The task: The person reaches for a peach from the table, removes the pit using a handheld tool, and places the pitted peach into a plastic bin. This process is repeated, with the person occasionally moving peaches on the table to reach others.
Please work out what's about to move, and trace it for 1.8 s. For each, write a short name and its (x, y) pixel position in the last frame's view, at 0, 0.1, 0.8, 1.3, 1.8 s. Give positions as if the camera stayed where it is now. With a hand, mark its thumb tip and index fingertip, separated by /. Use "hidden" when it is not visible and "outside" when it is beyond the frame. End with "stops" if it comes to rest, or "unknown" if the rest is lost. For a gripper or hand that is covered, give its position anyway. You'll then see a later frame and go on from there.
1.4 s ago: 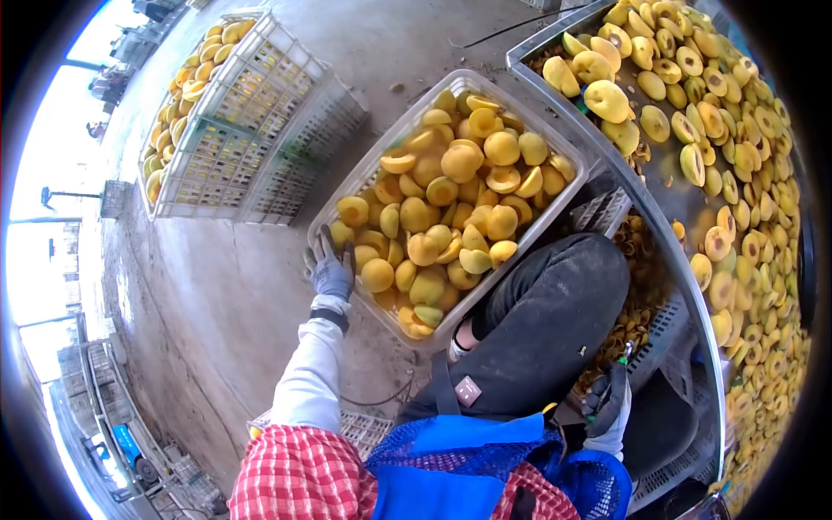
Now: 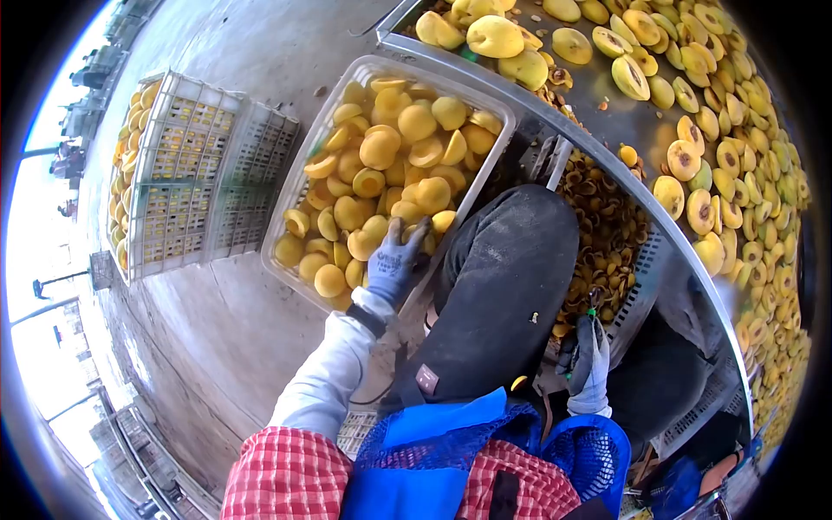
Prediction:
left hand: (425, 260)/(420, 223) (421, 258)/(418, 227) (413, 265)/(399, 232) (384, 167)/(367, 131) (451, 182)/(448, 138)
right hand: (586, 318)/(577, 324) (583, 317)/(575, 324) (581, 313)/(572, 315) (581, 304)/(572, 304) (582, 301)/(576, 300)

